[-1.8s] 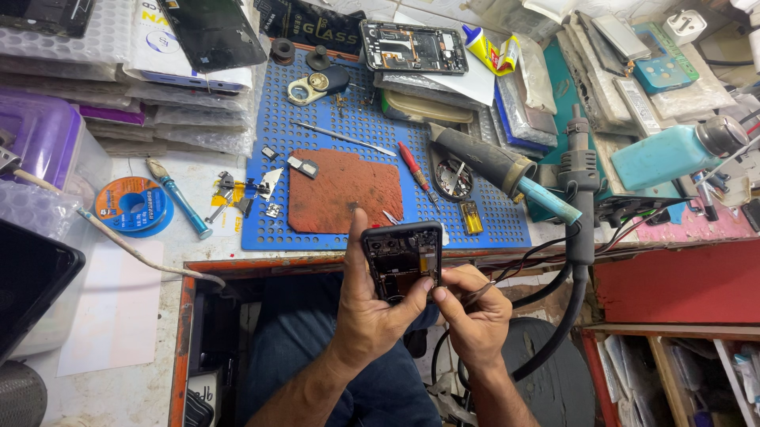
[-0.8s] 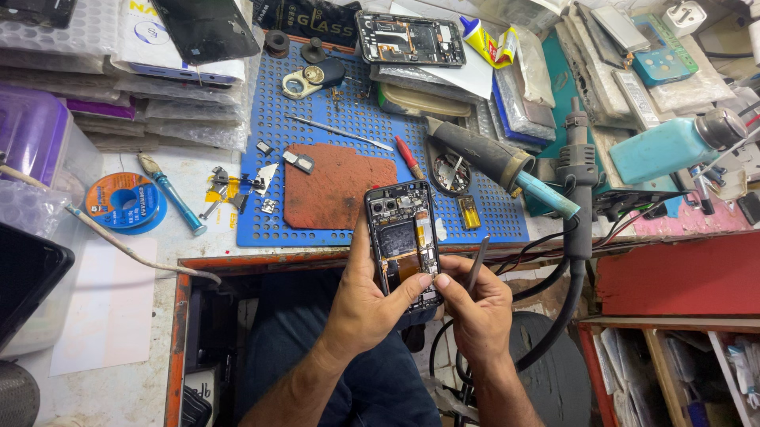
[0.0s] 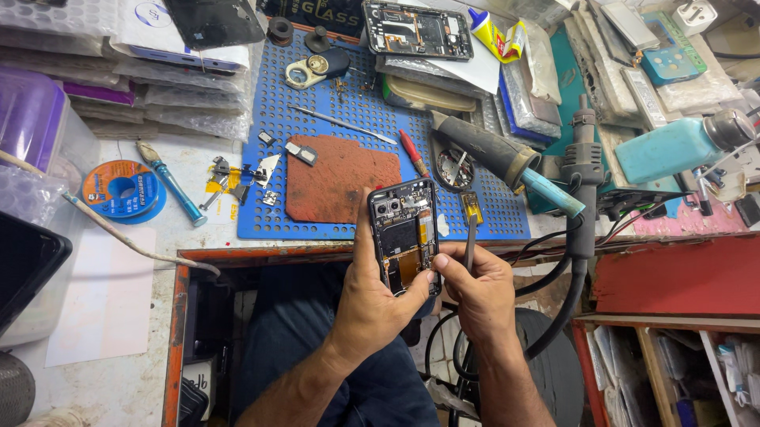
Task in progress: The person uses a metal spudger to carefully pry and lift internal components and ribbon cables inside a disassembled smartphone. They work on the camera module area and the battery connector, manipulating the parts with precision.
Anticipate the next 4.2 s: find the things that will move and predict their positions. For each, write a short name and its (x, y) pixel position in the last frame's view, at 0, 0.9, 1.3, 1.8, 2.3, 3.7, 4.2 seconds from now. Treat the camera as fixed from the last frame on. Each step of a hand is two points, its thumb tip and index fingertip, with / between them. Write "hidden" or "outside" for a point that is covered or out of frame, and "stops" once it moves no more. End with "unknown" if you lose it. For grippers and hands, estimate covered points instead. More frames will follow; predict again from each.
opened smartphone with exposed circuit board: (405, 237) (384, 227) (383, 226) (379, 214) (369, 210) (376, 226) (372, 226)
flat metal spudger: (470, 243) (455, 226) (453, 228) (494, 231) (479, 245) (480, 229) (457, 214)
left hand: (427, 275)/(367, 194) (385, 243)/(357, 179) (386, 243)/(352, 180) (397, 251)/(349, 188) (394, 256)/(336, 202) (403, 253)/(357, 199) (404, 248)/(356, 196)
right hand: (442, 260)/(438, 248) (443, 245)/(424, 243) (436, 249)/(422, 244) (488, 250)/(482, 226) (478, 249)/(482, 235) (447, 249)/(445, 233) (420, 247)/(425, 234)

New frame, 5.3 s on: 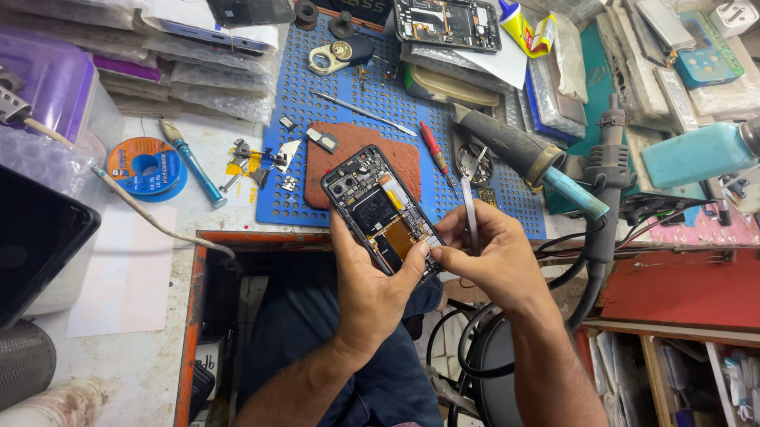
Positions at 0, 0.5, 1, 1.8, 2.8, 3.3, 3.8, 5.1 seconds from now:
opened smartphone with exposed circuit board: (382, 216) (384, 215) (388, 217) (393, 219) (412, 234) (411, 233) (411, 233) (403, 222)
flat metal spudger: (470, 215) (468, 216) (472, 219) (474, 223) (482, 233) (481, 233) (477, 237) (472, 231)
left hand: (423, 247)/(359, 188) (423, 250)/(351, 191) (426, 262)/(353, 194) (428, 263)/(353, 197) (437, 274)/(355, 216) (435, 274)/(357, 217) (435, 274)/(358, 212) (431, 267)/(357, 193)
right hand: (435, 253)/(443, 230) (433, 252)/(444, 229) (440, 248)/(448, 227) (445, 253)/(453, 230) (454, 261)/(459, 238) stops

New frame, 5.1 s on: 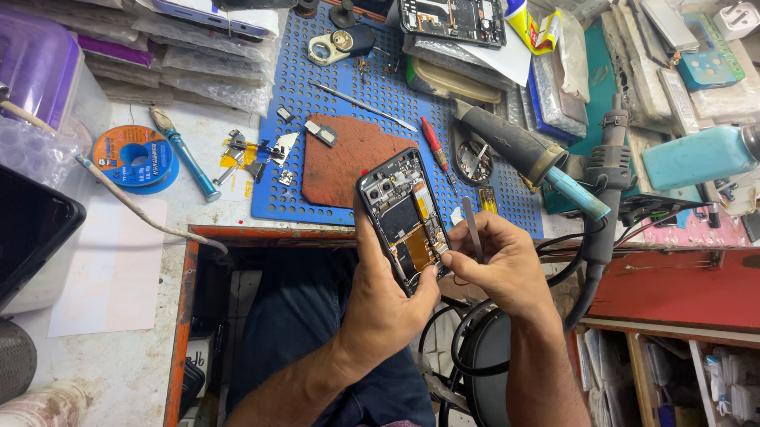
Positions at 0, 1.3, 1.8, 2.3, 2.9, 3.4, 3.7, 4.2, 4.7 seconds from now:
opened smartphone with exposed circuit board: (404, 219) (393, 211) (400, 214) (401, 209) (392, 210) (391, 222) (397, 229) (395, 249) (414, 264)
flat metal spudger: (473, 231) (471, 227) (481, 229) (471, 229) (472, 231) (469, 251) (469, 263) (457, 287) (500, 250)
left hand: (430, 267)/(358, 189) (404, 236)/(367, 169) (407, 247)/(366, 174) (414, 247)/(367, 179) (416, 238)/(380, 187) (413, 231)/(398, 204) (406, 230)/(408, 211) (414, 230)/(410, 220) (438, 254)/(435, 233)
right hand: (448, 258)/(457, 240) (451, 251)/(446, 230) (440, 256)/(443, 231) (442, 255)/(441, 236) (438, 258)/(438, 236) (434, 276)/(431, 254) (438, 287)/(432, 263) (427, 307)/(421, 283) (469, 263)/(471, 235)

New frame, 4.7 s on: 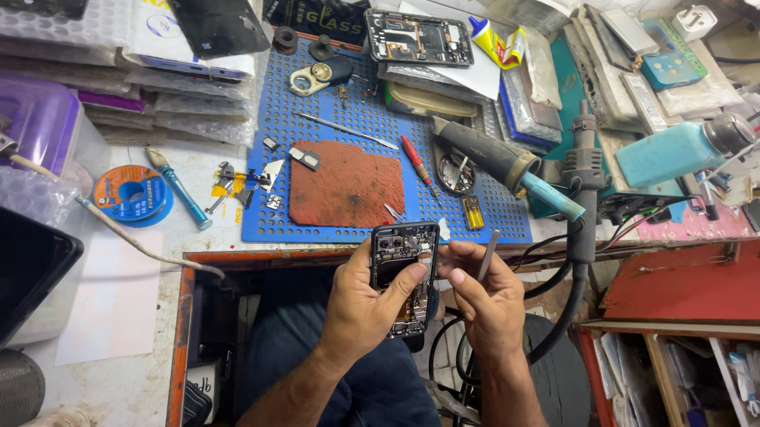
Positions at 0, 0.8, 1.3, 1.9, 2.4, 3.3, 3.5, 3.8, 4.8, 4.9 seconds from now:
opened smartphone with exposed circuit board: (404, 279) (411, 274) (411, 276) (416, 277) (421, 279) (429, 280) (432, 281) (432, 284) (419, 282) (420, 281)
flat metal spudger: (487, 259) (478, 234) (478, 239) (487, 250) (492, 261) (503, 278) (505, 285) (502, 290) (490, 268) (488, 268)
left hand: (422, 268)/(419, 247) (407, 260)/(415, 246) (394, 252)/(415, 243) (396, 257)/(409, 238) (412, 264)/(419, 235) (421, 280)/(425, 247) (424, 281)/(428, 249) (425, 280)/(430, 255) (417, 274)/(418, 242) (420, 272)/(421, 241)
right hand: (458, 274)/(458, 246) (441, 250)/(442, 229) (442, 255)/(445, 231) (446, 263)/(453, 238) (450, 267)/(457, 244) (457, 274)/(468, 252) (458, 277)/(471, 255) (458, 280)/(473, 259) (448, 270)/(458, 247) (448, 270)/(458, 247)

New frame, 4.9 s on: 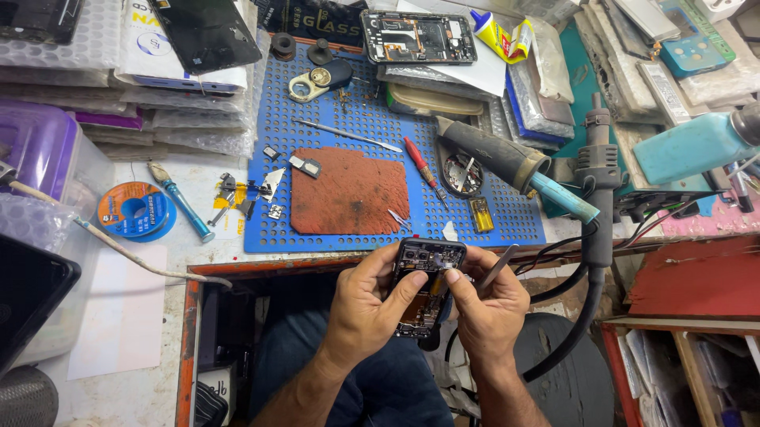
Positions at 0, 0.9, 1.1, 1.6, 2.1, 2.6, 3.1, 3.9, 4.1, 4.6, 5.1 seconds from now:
opened smartphone with exposed circuit board: (424, 286) (423, 287) (425, 288) (420, 287) (427, 288) (427, 289) (427, 289) (424, 291) (420, 291) (387, 258) (359, 226)
flat metal spudger: (495, 270) (498, 275) (501, 277) (493, 276) (509, 278) (508, 281) (512, 278) (507, 280) (498, 263) (453, 200) (399, 169)
left hand: (422, 277)/(423, 245) (421, 279)/(419, 251) (421, 277)/(420, 250) (416, 273)/(419, 255) (423, 281)/(423, 256) (424, 283)/(423, 260) (425, 285)/(423, 256) (421, 282)/(423, 264) (416, 271)/(419, 255) (381, 277)/(359, 221) (360, 297)/(330, 216)
right hand: (453, 273)/(463, 249) (452, 276)/(460, 252) (453, 278)/(462, 253) (448, 279)/(457, 255) (455, 283)/(466, 258) (453, 285)/(465, 260) (456, 286)/(465, 259) (452, 287)/(462, 262) (449, 276)/(455, 252) (418, 225)/(420, 202) (380, 193)/(388, 174)

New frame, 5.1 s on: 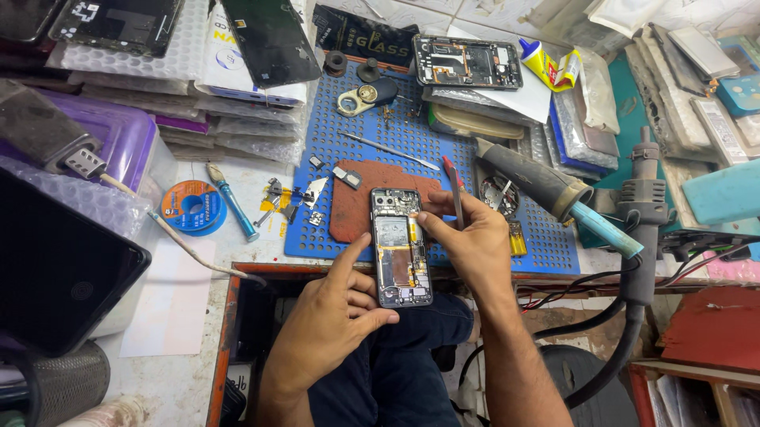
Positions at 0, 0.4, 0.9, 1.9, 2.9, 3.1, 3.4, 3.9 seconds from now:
opened smartphone with exposed circuit board: (401, 247) (404, 241) (410, 244) (454, 379) stops
flat metal spudger: (457, 199) (539, 237) (554, 248) outside outside stops
left hand: (394, 316)/(370, 233) (394, 312)/(370, 229) (395, 313)/(372, 234) outside outside outside outside outside
right hand: (421, 214)/(430, 196) (480, 229)/(483, 217) (477, 234)/(490, 222) outside outside outside outside outside

